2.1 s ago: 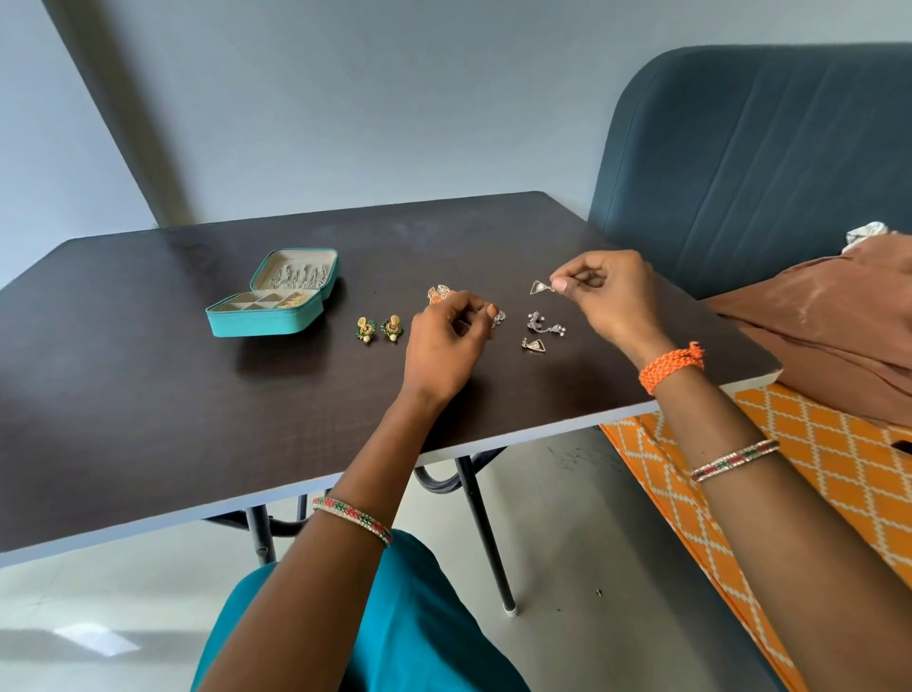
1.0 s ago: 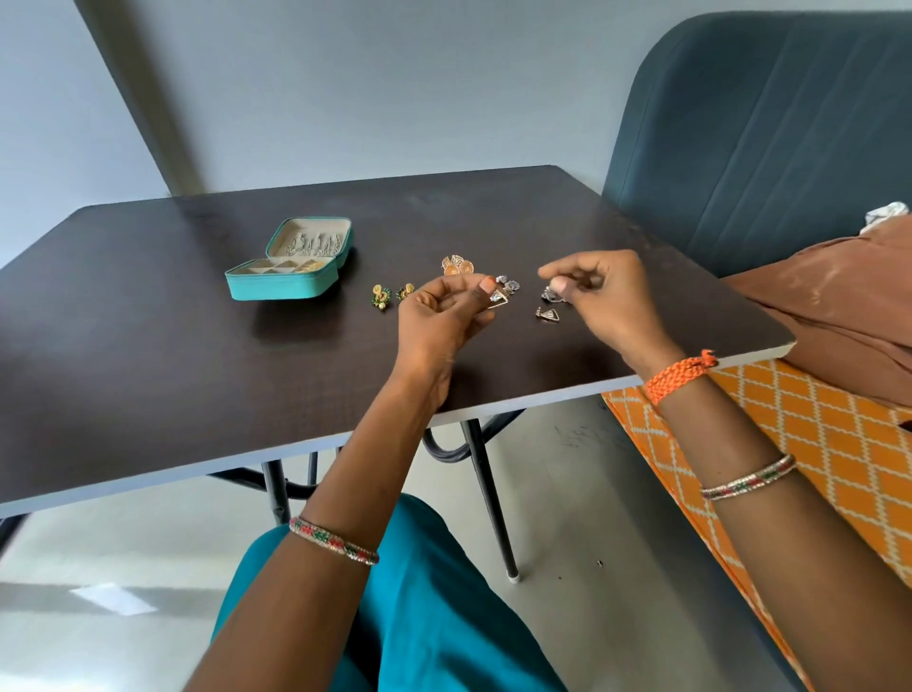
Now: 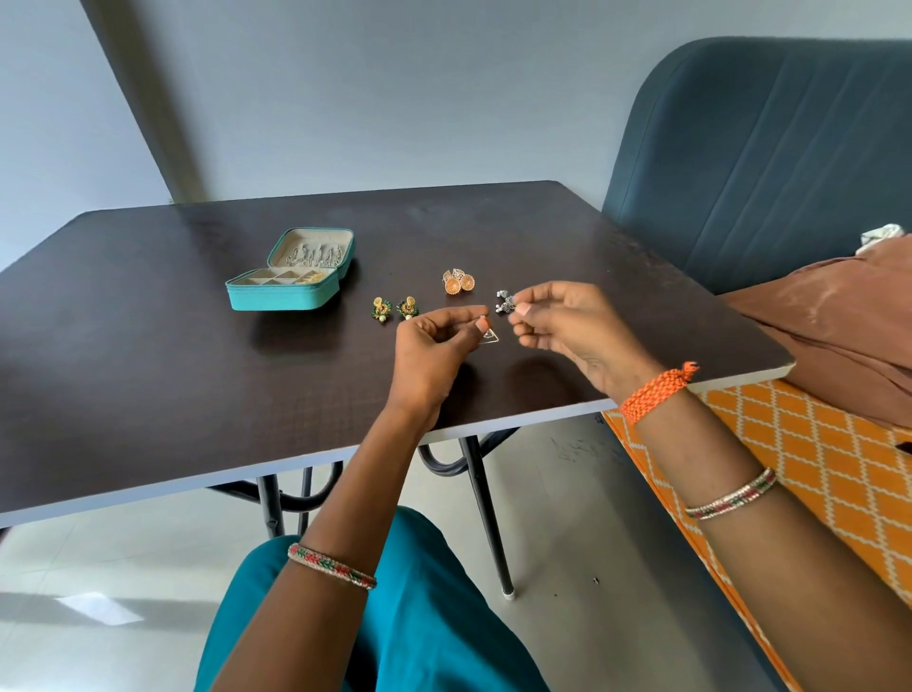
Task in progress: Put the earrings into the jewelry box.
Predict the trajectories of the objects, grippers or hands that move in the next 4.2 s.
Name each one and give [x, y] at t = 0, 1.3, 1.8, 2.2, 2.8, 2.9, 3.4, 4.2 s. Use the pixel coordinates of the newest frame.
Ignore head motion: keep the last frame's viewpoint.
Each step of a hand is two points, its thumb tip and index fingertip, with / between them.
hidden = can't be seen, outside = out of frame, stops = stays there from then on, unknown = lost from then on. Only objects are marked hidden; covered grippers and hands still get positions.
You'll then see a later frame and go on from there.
gold triangle earring: [489, 335] [319, 377] [322, 373] [315, 369] stops
silver dangling earring: [555, 312] [555, 312] [555, 312] [555, 312] [555, 312] [555, 312] [551, 309] [535, 303]
left hand: [482, 326]/[485, 312] [328, 362]/[333, 358] [321, 354]/[322, 349] [278, 331]/[295, 331] [409, 304]/[425, 317] [466, 301]/[476, 315] [521, 297]/[525, 296] [537, 296]/[532, 293]
right hand: [517, 314]/[511, 306] [338, 361]/[335, 350] [335, 360]/[334, 349] [359, 341]/[344, 333] [540, 304]/[529, 299] [577, 292]/[564, 292] [548, 295]/[551, 303] [547, 294]/[538, 285]

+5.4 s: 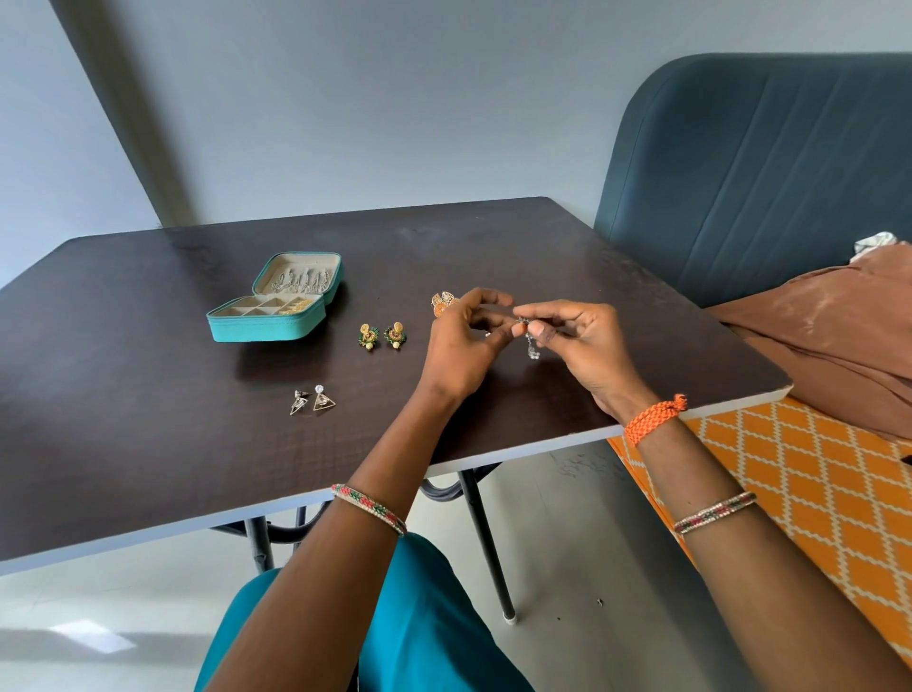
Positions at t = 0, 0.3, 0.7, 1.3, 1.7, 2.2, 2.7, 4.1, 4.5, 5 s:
silver dangling earring: [530, 341] [512, 344] [513, 344] [506, 329] [506, 338] [521, 343] [519, 342] [507, 350] [466, 326] [463, 319]
left hand: [520, 323]/[512, 308] [505, 319]/[512, 312] [516, 321]/[512, 308] [502, 312]/[509, 308] [511, 312]/[525, 317] [514, 320]/[524, 314] [517, 315]/[521, 314] [513, 326]/[513, 320] [464, 289]/[459, 292] [465, 287]/[460, 295]
right hand: [526, 329]/[518, 307] [519, 336]/[523, 325] [517, 328]/[518, 319] [513, 327]/[519, 313] [515, 329]/[510, 319] [530, 309]/[529, 313] [529, 316]/[523, 316] [522, 315]/[517, 320] [535, 290]/[518, 280] [497, 310]/[508, 321]

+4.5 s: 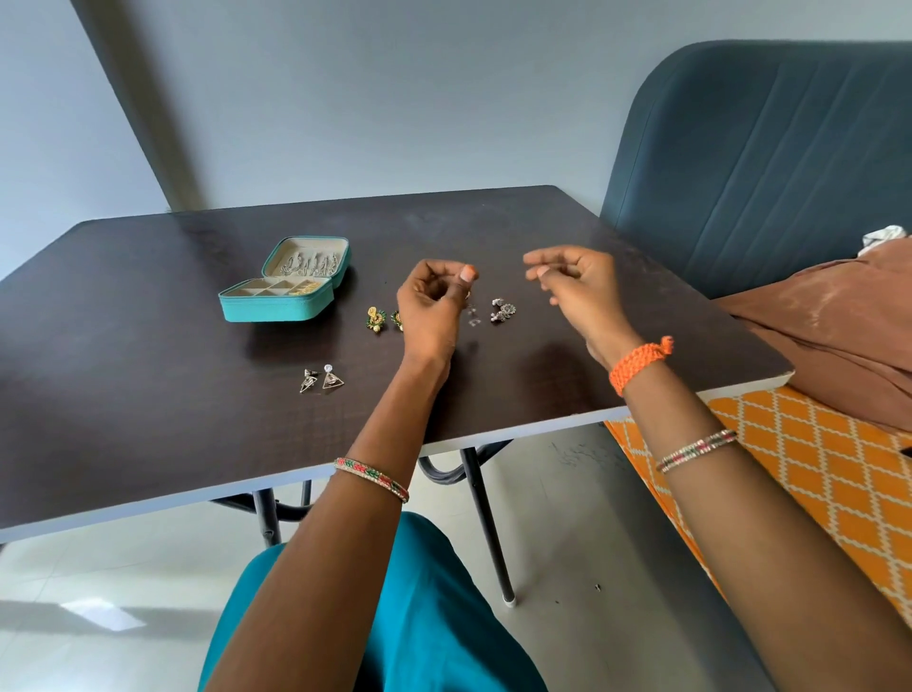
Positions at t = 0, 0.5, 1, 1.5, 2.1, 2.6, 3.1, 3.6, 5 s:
silver dangling earring: [472, 310] [469, 302] [466, 294] [465, 306] [454, 346] [456, 412] [443, 397] [440, 387] [434, 382]
silver dangling earring: [502, 310] [499, 313] [505, 281] [472, 292] [468, 342] [466, 409] [462, 394] [457, 386] [449, 376]
left hand: [470, 273]/[466, 275] [472, 271]/[466, 279] [467, 260]/[461, 259] [472, 263]/[468, 258] [442, 294]/[446, 286] [445, 373]/[455, 365] [444, 367]/[444, 359] [439, 355]/[435, 353] [337, 299]/[340, 314]
right hand: [540, 275]/[523, 265] [502, 295]/[513, 306] [518, 257]/[516, 255] [482, 254]/[476, 248] [470, 292]/[455, 279] [472, 366]/[455, 350] [458, 360]/[453, 355] [445, 355]/[443, 350] [446, 302]/[434, 310]

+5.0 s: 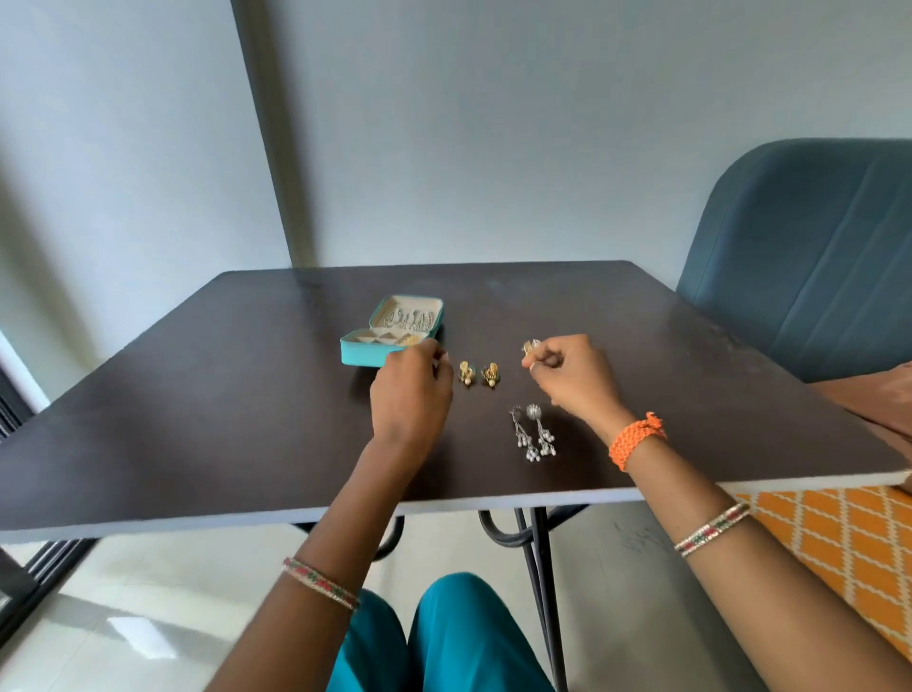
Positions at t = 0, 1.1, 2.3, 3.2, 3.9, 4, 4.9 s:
gold and green earring: [466, 374] [471, 286] [471, 302] [375, 327] hidden hidden hidden
gold and green earring: [492, 374] [488, 304] [484, 308] [387, 323] [386, 322] [384, 323] [380, 338]
left hand: [443, 351]/[442, 364] [471, 285]/[467, 291] [469, 298]/[471, 291] [373, 322]/[378, 322] [369, 325]/[367, 327] [368, 329]/[365, 331] [379, 358]/[359, 350]
right hand: [535, 362]/[524, 368] [493, 301]/[492, 292] [490, 306]/[485, 295] [390, 321]/[385, 315] [391, 325]/[384, 316] [389, 326]/[383, 317] [389, 339]/[382, 331]

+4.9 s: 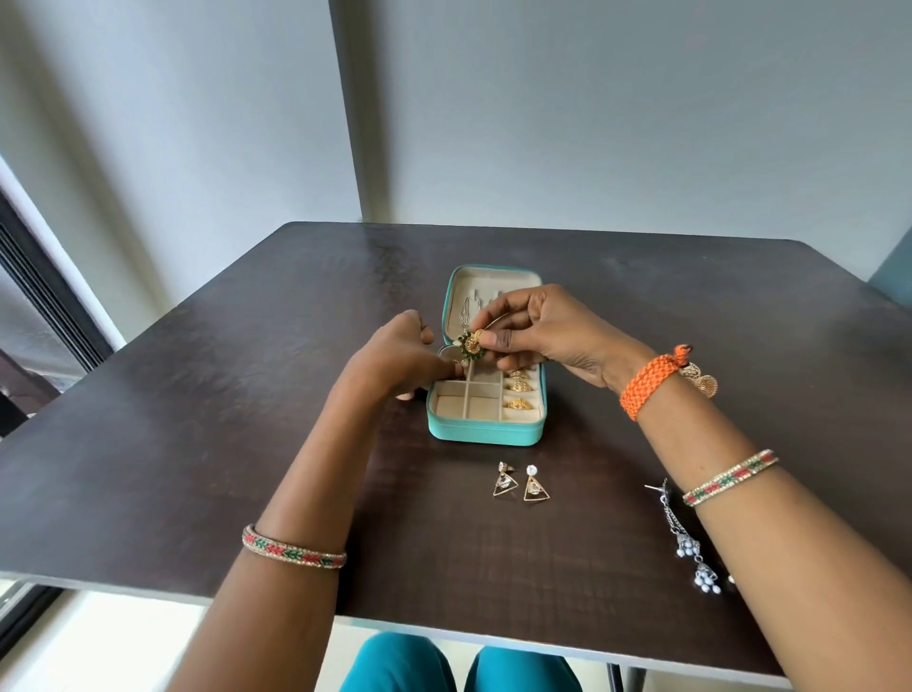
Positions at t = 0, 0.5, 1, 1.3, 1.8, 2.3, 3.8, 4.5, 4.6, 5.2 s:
gold triangle earring: [504, 481] [504, 481] [504, 481] [504, 481] [509, 472] [515, 475] [504, 532] [457, 412] [448, 378] hidden
gold triangle earring: [534, 487] [534, 487] [534, 487] [534, 487] [532, 486] [537, 470] [542, 524] [526, 397] [522, 365] [491, 352]
gold and green earring: [470, 345] [456, 358] [457, 367] [467, 376] stops
left hand: [463, 364]/[437, 348] [451, 339]/[447, 347] [451, 337]/[440, 348] [445, 326]/[442, 331] [502, 446]/[489, 452] [517, 449]/[518, 455] [445, 469]/[511, 497] [456, 393]/[458, 382] [453, 359]/[451, 350] [478, 313]/[475, 306]
right hand: [481, 344]/[472, 332] [460, 354]/[450, 345] [461, 353]/[457, 335] [510, 310]/[506, 309] [518, 467]/[527, 463] [539, 444]/[547, 455] [580, 549]/[527, 508] [523, 392]/[518, 378] [518, 357]/[516, 346] [483, 347]/[490, 339]

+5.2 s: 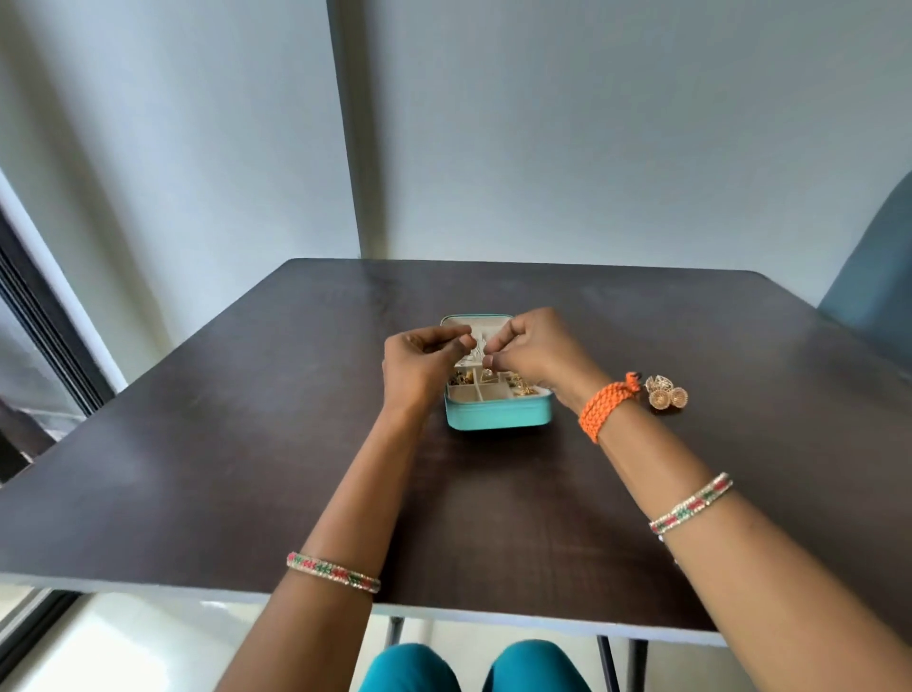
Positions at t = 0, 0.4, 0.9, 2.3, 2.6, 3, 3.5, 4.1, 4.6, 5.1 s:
gold triangle earring: [487, 371] [491, 385] hidden hidden hidden [499, 403] [499, 403] [499, 403] hidden hidden
teal jewelry box: [494, 380] [494, 380] [494, 380] [496, 390] [497, 393] [498, 389] [501, 383] [495, 388] [493, 382] [520, 400]
left hand: [476, 336]/[474, 330] [476, 335]/[471, 329] [482, 344]/[473, 337] [486, 400]/[444, 324] [475, 399]/[442, 333] [459, 370]/[447, 367] [453, 380]/[452, 356] [464, 372]/[454, 370] [471, 360]/[449, 353] [663, 436]/[641, 443]
right hand: [481, 366]/[488, 358] [494, 368]/[487, 371] [506, 359]/[487, 355] [490, 384]/[480, 380] [489, 387]/[478, 375] [524, 357]/[525, 363] [527, 373]/[522, 347] [523, 358]/[526, 354] [629, 342]/[614, 340] [699, 475]/[701, 488]

